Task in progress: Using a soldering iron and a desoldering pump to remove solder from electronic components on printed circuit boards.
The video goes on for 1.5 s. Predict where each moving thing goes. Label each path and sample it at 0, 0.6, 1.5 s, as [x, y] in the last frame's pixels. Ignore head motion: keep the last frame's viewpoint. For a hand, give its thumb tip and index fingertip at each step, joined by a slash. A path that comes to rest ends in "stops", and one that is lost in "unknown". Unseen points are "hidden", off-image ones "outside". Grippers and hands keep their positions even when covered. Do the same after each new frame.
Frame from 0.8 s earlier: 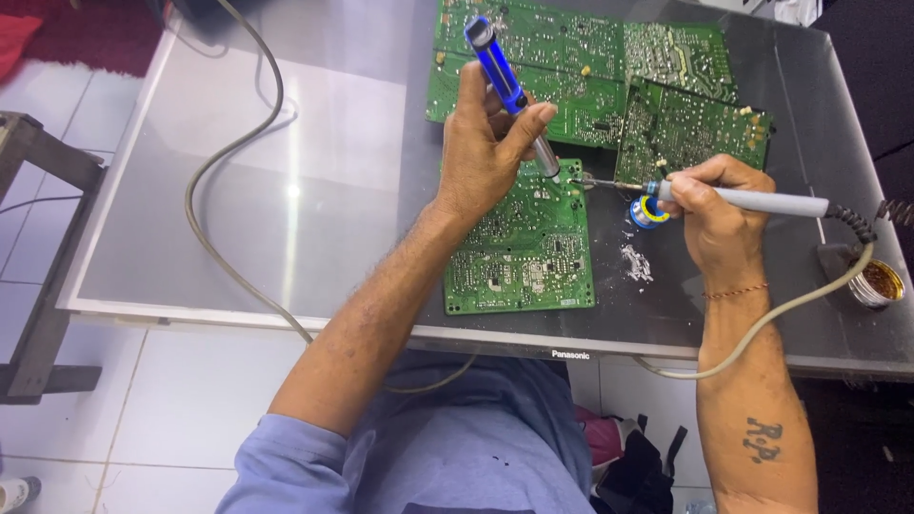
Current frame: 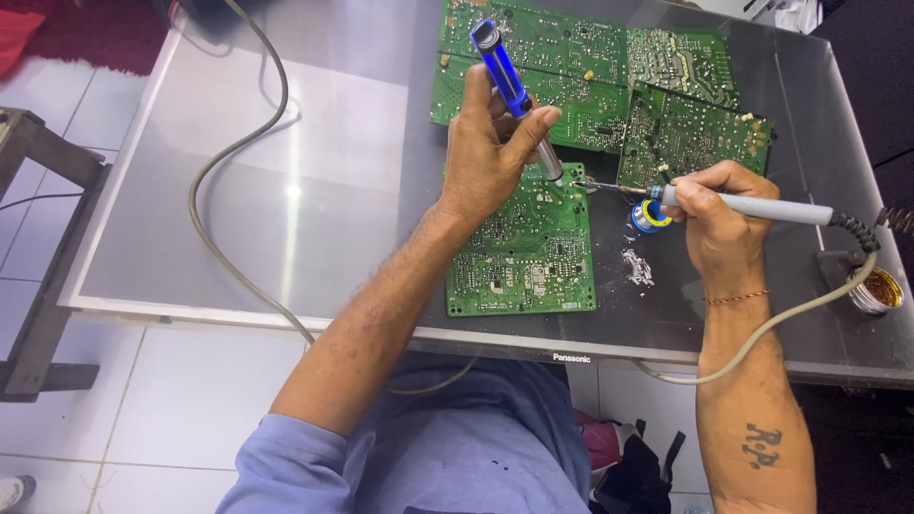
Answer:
soldering iron with grey handle: [728, 203] [728, 203] [717, 229]
right hand: [681, 184]/[680, 190] [679, 187]/[679, 192] [664, 206]/[668, 210]

